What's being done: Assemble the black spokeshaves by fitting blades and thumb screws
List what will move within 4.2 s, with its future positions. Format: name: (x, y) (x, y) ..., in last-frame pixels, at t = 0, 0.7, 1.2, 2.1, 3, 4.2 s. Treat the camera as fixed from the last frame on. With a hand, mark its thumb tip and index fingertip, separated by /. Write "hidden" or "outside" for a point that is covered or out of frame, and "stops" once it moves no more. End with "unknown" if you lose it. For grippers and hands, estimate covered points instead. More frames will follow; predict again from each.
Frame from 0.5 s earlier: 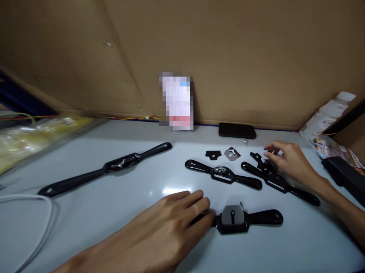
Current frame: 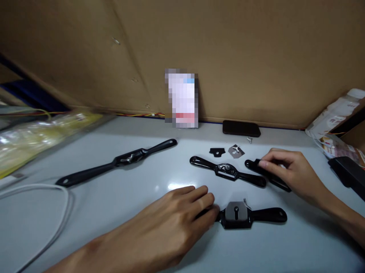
black spokeshave: (236, 217) (236, 217) (237, 217) (237, 216) (233, 217) (236, 230)
black cap plate: (258, 163) (236, 215) (237, 214) (235, 215) (235, 215) (236, 229)
silver thumb screw: (246, 203) (246, 203) (247, 201) (239, 207) (232, 209) hidden
left hand: (203, 217)/(214, 222) (207, 217)/(215, 220) (196, 221)/(238, 214) (204, 215)/(222, 214) (201, 219)/(223, 217) (216, 226)/(219, 232)
right hand: (257, 163)/(260, 171) (249, 185)/(240, 189) (248, 193)/(242, 199) (241, 201)/(243, 212) (234, 210)/(233, 219) (234, 217)/(228, 227)

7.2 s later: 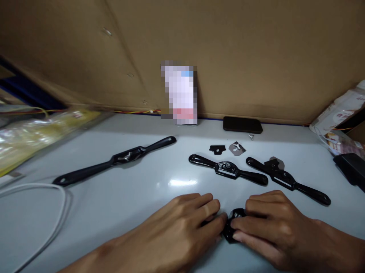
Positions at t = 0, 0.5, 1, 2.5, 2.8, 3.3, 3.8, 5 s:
black spokeshave: (235, 228) (235, 228) (237, 221) (235, 222) (235, 223) (231, 222) (157, 164) (154, 165)
black spokeshave: (227, 169) (227, 169) (227, 169) (227, 169) (227, 169) (227, 169) (227, 169) (236, 204)
black cap plate: (234, 226) (234, 227) (237, 220) (235, 220) (234, 221) (231, 221) hidden (154, 162)
silver thumb screw: (235, 217) (236, 215) (237, 214) (235, 214) (235, 217) (230, 215) hidden (151, 158)
left hand: (210, 227)/(216, 237) (208, 229)/(215, 239) (221, 224)/(227, 214) (220, 226)/(217, 224) (218, 226)/(216, 232) (207, 217)/(203, 231) (190, 188)/(205, 187) (192, 210)/(225, 209)
right hand: (238, 221)/(246, 234) (241, 221)/(238, 222) (256, 228)/(244, 213) (245, 219)/(229, 207) (238, 218)/(234, 211) (241, 200)/(245, 200) (276, 146)/(269, 149) (278, 153)/(269, 150)

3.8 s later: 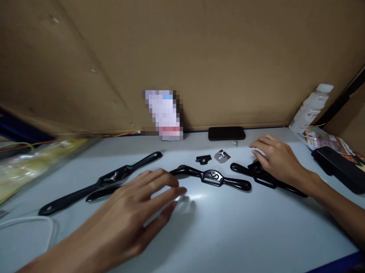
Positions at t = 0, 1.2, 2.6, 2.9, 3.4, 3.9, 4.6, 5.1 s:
black spokeshave: (212, 177) (221, 209) (225, 222) (226, 223) stops
grey slotted blade: (257, 164) (257, 164) (225, 206) (226, 213) (226, 210) stops
black cap plate: (255, 166) (255, 166) (255, 166) (255, 166) (237, 162) (242, 163) (245, 174) (229, 213)
left hand: (172, 200)/(187, 197) (177, 221)/(209, 215) (195, 226)/(213, 223) (196, 228)/(212, 226) (187, 230)/(215, 218) (186, 230)/(216, 217) (184, 227)/(213, 217) (189, 223)/(212, 222)
right hand: (255, 149)/(251, 152) (259, 155)/(251, 153) (228, 195)/(226, 198) (226, 202)/(222, 209) (238, 166)/(234, 170) (242, 165)/(247, 165) (238, 178)/(235, 166) (230, 204)/(231, 208)

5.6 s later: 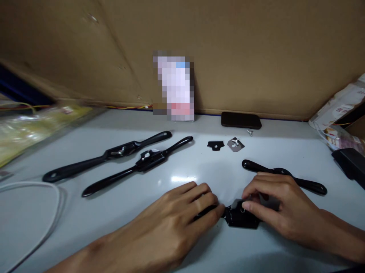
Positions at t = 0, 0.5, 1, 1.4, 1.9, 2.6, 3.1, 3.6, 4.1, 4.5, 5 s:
silver thumb screw: (250, 133) (250, 133) (250, 133) (253, 139) (258, 154) (259, 156) (244, 211) (241, 207) (241, 210) (237, 204) hidden
left hand: (208, 215)/(227, 211) (207, 216)/(226, 210) (200, 216)/(228, 209) (197, 215)/(227, 210) (197, 217)/(227, 212) (200, 214)/(227, 211) (203, 214)/(227, 212) (200, 216)/(227, 212) (198, 219)/(226, 214) (200, 221)/(227, 213) (197, 224)/(226, 216)
right hand: (243, 201)/(246, 209) (252, 171)/(243, 162) (256, 155)/(246, 139) (258, 141)/(250, 139) (264, 153)/(261, 152) (258, 155)/(259, 160) (242, 202)/(243, 209) (243, 197)/(244, 207) (238, 201)/(241, 213) (242, 201)/(241, 210) (238, 202)/(238, 215)

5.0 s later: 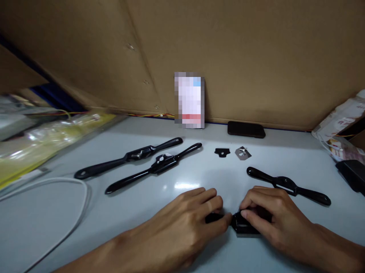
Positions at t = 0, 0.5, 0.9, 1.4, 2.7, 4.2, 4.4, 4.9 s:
black spokeshave: (244, 224) (244, 226) (246, 226) (243, 225) (241, 214) (240, 214) (239, 215) (234, 222)
black cap plate: (243, 222) (243, 222) (243, 222) (243, 222) (241, 212) (240, 212) (240, 213) (234, 220)
silver thumb screw: hidden hidden hidden hidden (240, 207) (239, 207) (240, 208) (205, 194)
left hand: (205, 226)/(232, 220) (205, 228)/(234, 221) (207, 226)/(234, 221) (207, 226)/(233, 222) (215, 213)/(229, 209) (218, 215)/(228, 212) (217, 215)/(229, 212) (214, 227)/(218, 235)
right hand: (243, 207)/(244, 219) (246, 205)/(249, 219) (244, 209)/(243, 221) (245, 217)/(250, 231) (257, 215)/(245, 212) (258, 204)/(243, 205) (249, 207)/(246, 212) (240, 212)/(242, 221)

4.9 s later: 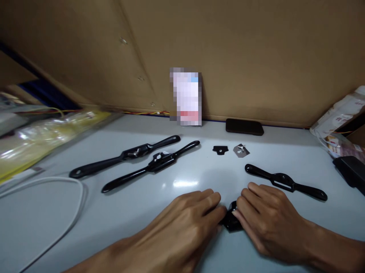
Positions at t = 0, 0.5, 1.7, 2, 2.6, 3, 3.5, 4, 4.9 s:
black spokeshave: (232, 218) (173, 186) (153, 176) stops
black spokeshave: (283, 181) (283, 181) (234, 196) (237, 205) (236, 204) (236, 205) (238, 205) (237, 205) (239, 210)
black cap plate: (232, 217) (174, 183) (153, 174) stops
silver thumb screw: (202, 191) (172, 179) (151, 169) stops
grey slotted blade: (242, 150) (242, 150) (252, 166) (252, 165) (269, 171) (267, 169) (265, 175) (268, 174) (240, 203)
left hand: (212, 224)/(216, 231) (168, 178)/(179, 162) (200, 202)/(227, 196) (197, 211)/(229, 203) (206, 201)/(222, 199) (201, 200)/(222, 199) (201, 202)/(219, 203) (203, 203)/(222, 199) (203, 205)/(221, 207)
right hand: (238, 209)/(240, 217) (281, 161)/(284, 161) (261, 167)/(246, 162) (263, 162)/(260, 163) (268, 178)/(254, 167) (269, 175)/(260, 164) (264, 180)/(256, 168) (265, 174)/(264, 173) (245, 191)/(253, 206)

